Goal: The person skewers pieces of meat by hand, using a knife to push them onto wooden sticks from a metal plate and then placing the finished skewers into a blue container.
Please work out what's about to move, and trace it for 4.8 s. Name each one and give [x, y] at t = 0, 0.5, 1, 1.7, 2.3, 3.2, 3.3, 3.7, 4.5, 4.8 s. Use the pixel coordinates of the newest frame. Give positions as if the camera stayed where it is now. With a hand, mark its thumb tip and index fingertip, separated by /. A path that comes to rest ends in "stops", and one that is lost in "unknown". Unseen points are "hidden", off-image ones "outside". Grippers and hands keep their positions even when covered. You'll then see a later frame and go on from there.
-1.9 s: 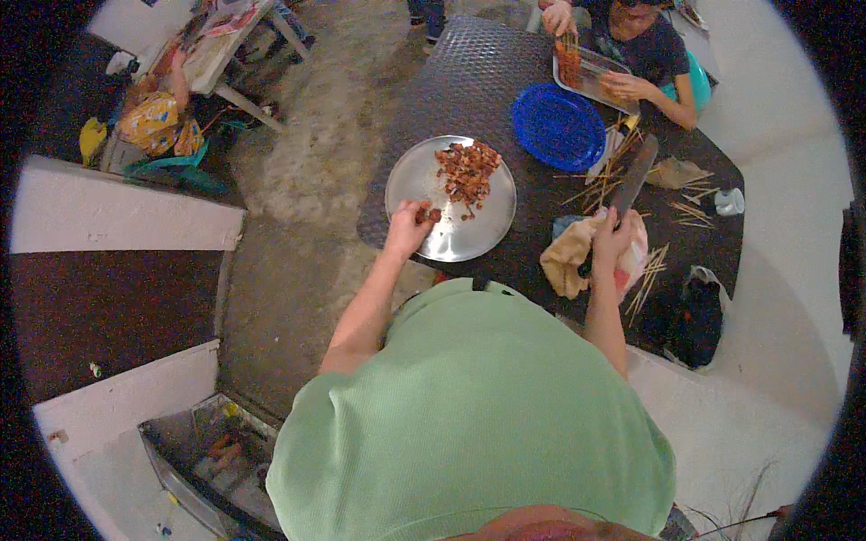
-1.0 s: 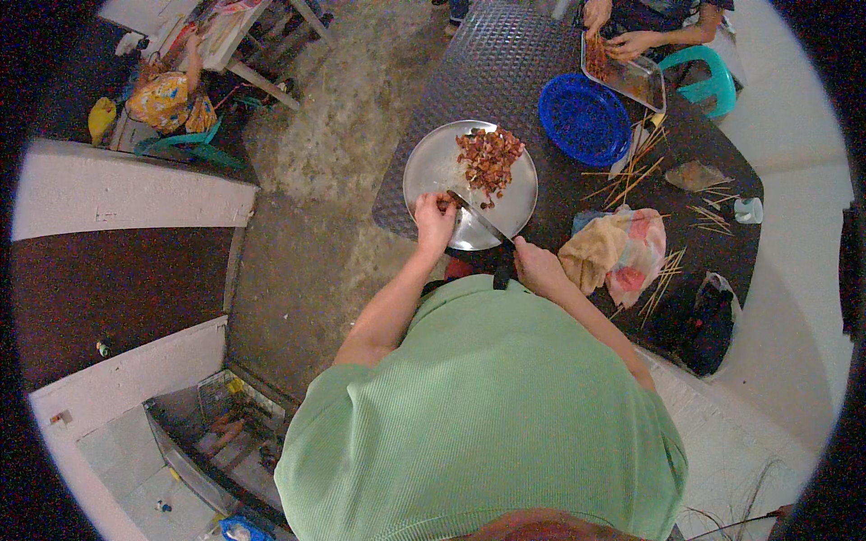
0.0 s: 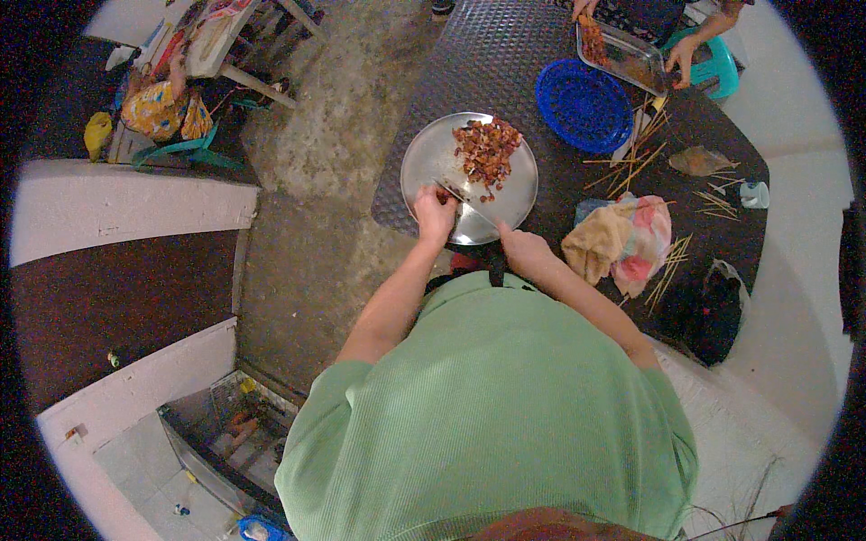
large black-handled kitchen knife: [482, 216] [511, 228] [525, 214] [518, 220] [517, 232] [507, 236] [507, 236] [506, 235] [508, 235] [511, 228]
small piece of grilled meat: [444, 195] [442, 192] [463, 202] [474, 201] [473, 204] [466, 208] [466, 208] [466, 208] [464, 205] [459, 193]
left hand: [451, 198]/[443, 196] [447, 194]/[446, 191] [457, 206]/[463, 196] [473, 211]/[474, 198] [478, 216]/[471, 197] [474, 214]/[464, 200] [474, 214]/[464, 201] [472, 210]/[465, 202] [466, 206]/[460, 199] [467, 193]/[459, 190]
right hand: [510, 244]/[506, 231] [541, 255]/[543, 245] [547, 247]/[552, 238] [541, 258]/[547, 248] [537, 269]/[544, 260] [531, 275]/[536, 263] [531, 275]/[535, 263] [528, 273]/[530, 261] [531, 271]/[532, 262] [541, 260]/[541, 250]

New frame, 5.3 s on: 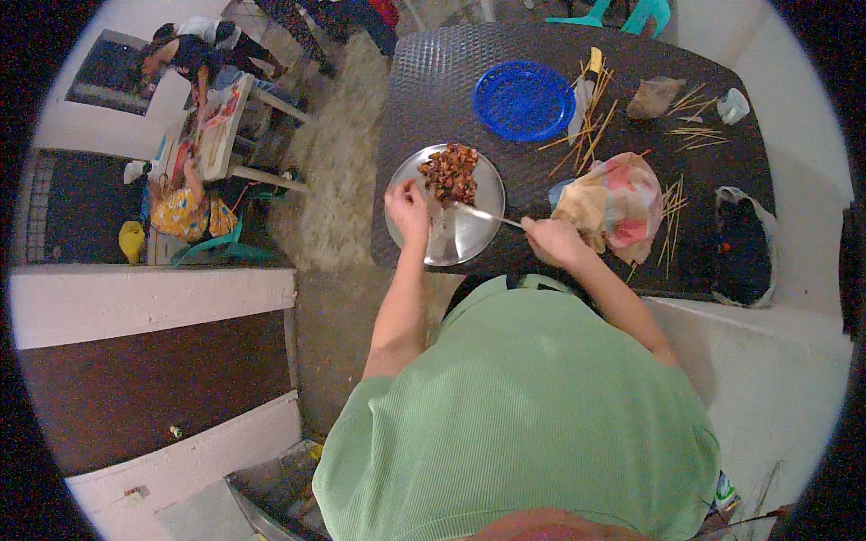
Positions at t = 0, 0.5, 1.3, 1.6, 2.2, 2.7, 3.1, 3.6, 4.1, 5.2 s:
large black-handled kitchen knife: [498, 219] [475, 209] [496, 174] [490, 194] [490, 194] [493, 193] [435, 203] [367, 228] [332, 252] [336, 215]
small piece of grilled meat: [409, 189] [393, 225] [397, 215] [400, 215] [400, 220] [396, 230] [358, 329] [342, 348] [331, 362] [323, 250]
left hand: [413, 187]/[410, 183] [395, 229]/[395, 217] [399, 218]/[400, 210] [403, 217]/[404, 211] [406, 217]/[403, 215] [399, 227]/[395, 222] [360, 329]/[352, 327] [376, 390]/[375, 392] [333, 356]/[333, 356] [326, 248]/[329, 243]
right hand: [532, 236]/[531, 230] [507, 226]/[506, 219] [519, 195]/[520, 185] [516, 225]/[516, 212] [519, 214]/[521, 207] [524, 216]/[530, 213] [465, 230]/[471, 217] [390, 247]/[389, 240] [348, 272]/[351, 260] [336, 231]/[338, 230]

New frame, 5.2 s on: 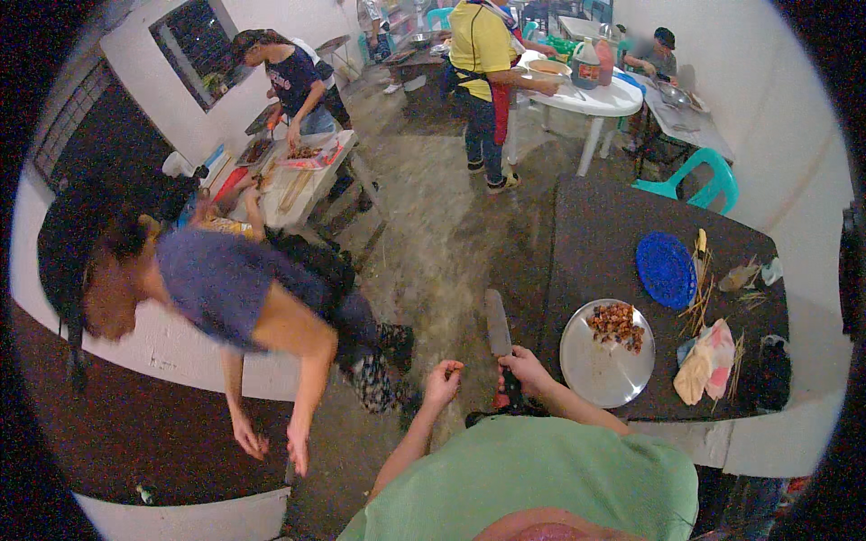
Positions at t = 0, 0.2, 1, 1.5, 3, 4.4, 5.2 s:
large black-handled kitchen knife: [502, 342] [497, 328] [449, 251] [418, 191] [394, 93] [371, 78] [353, 89]
small piece of grilled meat: [452, 371] [455, 351] [404, 265] [382, 226] [377, 115] [355, 90] [344, 95]
left hand: [457, 370]/[460, 365] [456, 352]/[461, 346] [408, 266]/[411, 262] [384, 225]/[387, 221] [379, 113]/[380, 112] [357, 89]/[357, 89] [344, 94]/[343, 95]
right hand: [499, 359]/[498, 357] [498, 348]/[497, 345] [450, 265]/[452, 263] [418, 204]/[419, 202] [395, 98]/[396, 99] [374, 79]/[374, 81] [360, 84]/[360, 88]

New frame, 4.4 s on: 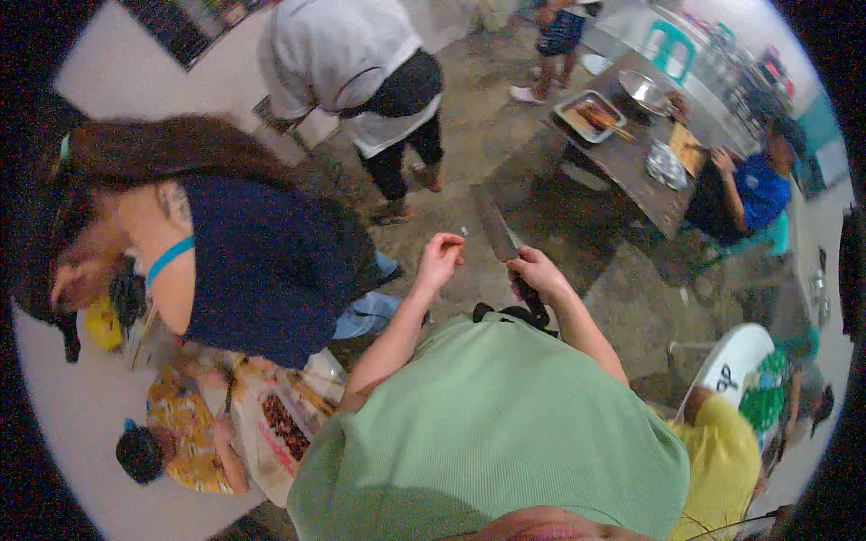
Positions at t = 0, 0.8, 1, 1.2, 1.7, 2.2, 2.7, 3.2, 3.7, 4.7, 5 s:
large black-handled kitchen knife: [506, 246] [458, 197] [455, 190] [433, 189] [393, 189] [379, 194] [367, 198] [361, 213] [360, 213] [434, 240] [472, 263]
small piece of grilled meat: [453, 245] [430, 206] [430, 202] [417, 205] hidden hidden hidden hidden hidden hidden hidden
bunch of grilled meat skewers: [233, 242] [233, 242] [233, 242] [233, 242] [233, 242] [233, 242] [233, 242] [244, 253] [238, 244] [333, 195] [400, 202]
left hand: [459, 247]/[460, 240] [432, 203]/[430, 199] [432, 201]/[430, 197] [419, 203]/[417, 198] [407, 193]/[405, 201] [395, 214]/[384, 222] [397, 202]/[385, 211] [397, 205]/[385, 216] [399, 207]/[386, 219] [462, 236]/[448, 246] [502, 258]/[486, 264]
right hand: [509, 263]/[507, 261] [480, 199]/[475, 201] [475, 192]/[470, 195] [452, 189]/[453, 193] [395, 191]/[392, 197] [351, 192]/[349, 193] [242, 221]/[244, 216] [248, 240]/[249, 234] [244, 227]/[245, 228] [355, 191]/[357, 194] [410, 192]/[414, 190]

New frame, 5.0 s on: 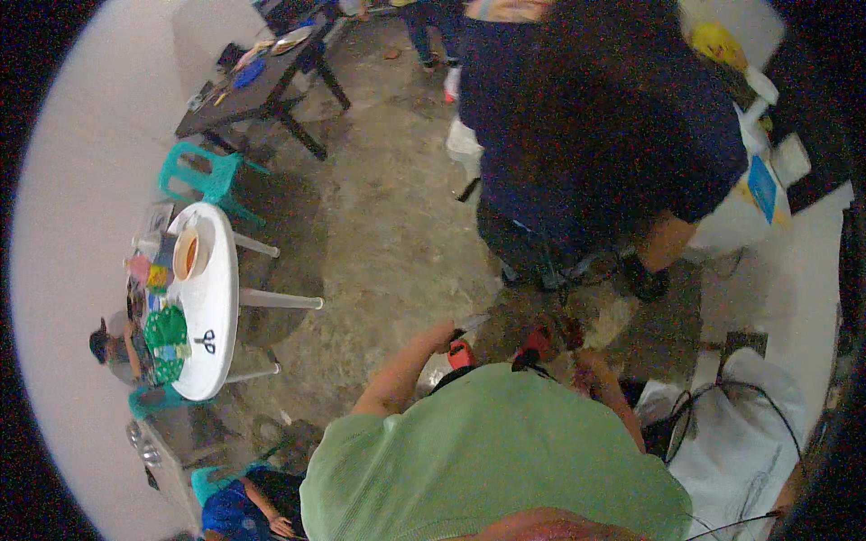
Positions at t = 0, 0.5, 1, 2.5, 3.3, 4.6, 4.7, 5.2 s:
large black-handled kitchen knife: [467, 326] [377, 316] [324, 264] [383, 40] [369, 6] [309, 24] [302, 30] [294, 43]
bunch of grilled meat skewers: [574, 335] [422, 258] [344, 158] [436, 28] outside [325, 9] [309, 20] [292, 43]
left hand: [441, 347]/[454, 334] [383, 331]/[370, 326] [334, 277]/[321, 279] [375, 51]/[370, 46] [373, 11]/[366, 12] [324, 21]/[325, 22] [317, 26]/[319, 27] [306, 37]/[310, 37]
right hand: [572, 354]/[571, 360] [445, 279]/[448, 281] [368, 174]/[370, 182] [437, 44]/[437, 49] [430, 4]/[432, 8] [338, 9]/[339, 12] [323, 18]/[323, 21] [297, 42]/[297, 46]

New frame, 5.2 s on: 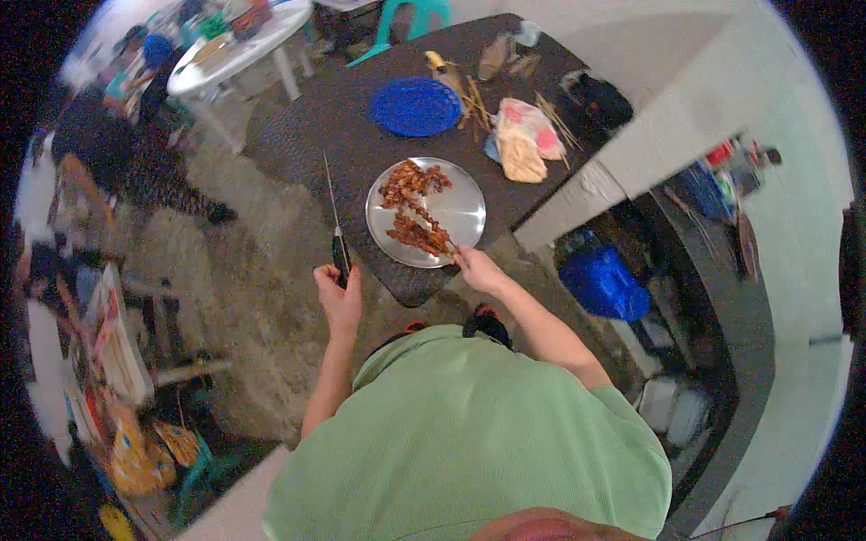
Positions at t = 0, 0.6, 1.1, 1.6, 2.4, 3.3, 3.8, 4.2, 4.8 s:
large black-handled kitchen knife: [336, 227] [393, 199] [476, 150] [488, 137] [482, 190] [489, 194] [489, 188] [480, 195] [473, 206]
bunch of grilled meat skewers: [421, 237] [426, 220] stops
single grilled meat skewer: hidden hidden hidden hidden [406, 234] [436, 221] [441, 226] [438, 234] [436, 240]
left hand: [354, 268]/[336, 273] [432, 234]/[414, 243] [500, 206]/[474, 200] [438, 233]/[441, 244] [424, 245]/[423, 243] [452, 233]/[452, 236] [453, 250]/[447, 252] [447, 259]/[441, 259] [440, 262]/[436, 261]
right hand: [455, 256]/[455, 254] [444, 220]/[435, 210] [482, 184]/[478, 189] [510, 169]/[506, 167] [515, 206]/[513, 197] [529, 213]/[530, 203] [525, 193]/[518, 183] [518, 195]/[515, 189] [510, 205]/[506, 198]

